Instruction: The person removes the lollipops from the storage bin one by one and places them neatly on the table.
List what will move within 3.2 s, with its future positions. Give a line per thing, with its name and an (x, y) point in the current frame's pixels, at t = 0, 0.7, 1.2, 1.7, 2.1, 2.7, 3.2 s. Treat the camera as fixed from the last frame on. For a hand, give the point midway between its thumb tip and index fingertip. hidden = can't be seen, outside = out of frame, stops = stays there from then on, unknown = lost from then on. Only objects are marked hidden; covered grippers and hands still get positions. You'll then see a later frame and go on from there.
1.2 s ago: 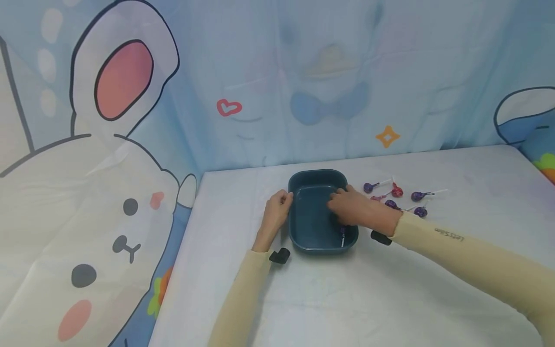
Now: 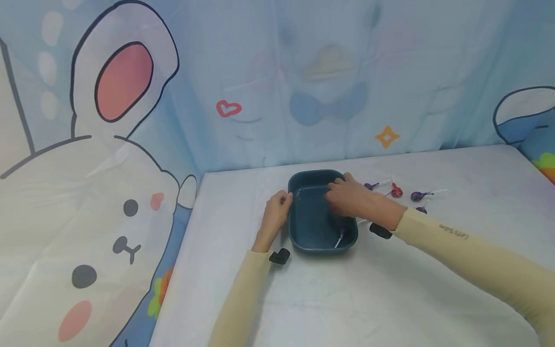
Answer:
pink lollipop: (333, 209) (350, 191) (375, 185) (390, 191) (399, 194) (401, 200) (401, 201)
right hand: (345, 206) (365, 194) (386, 190) (401, 195) (408, 197) (411, 200) unknown

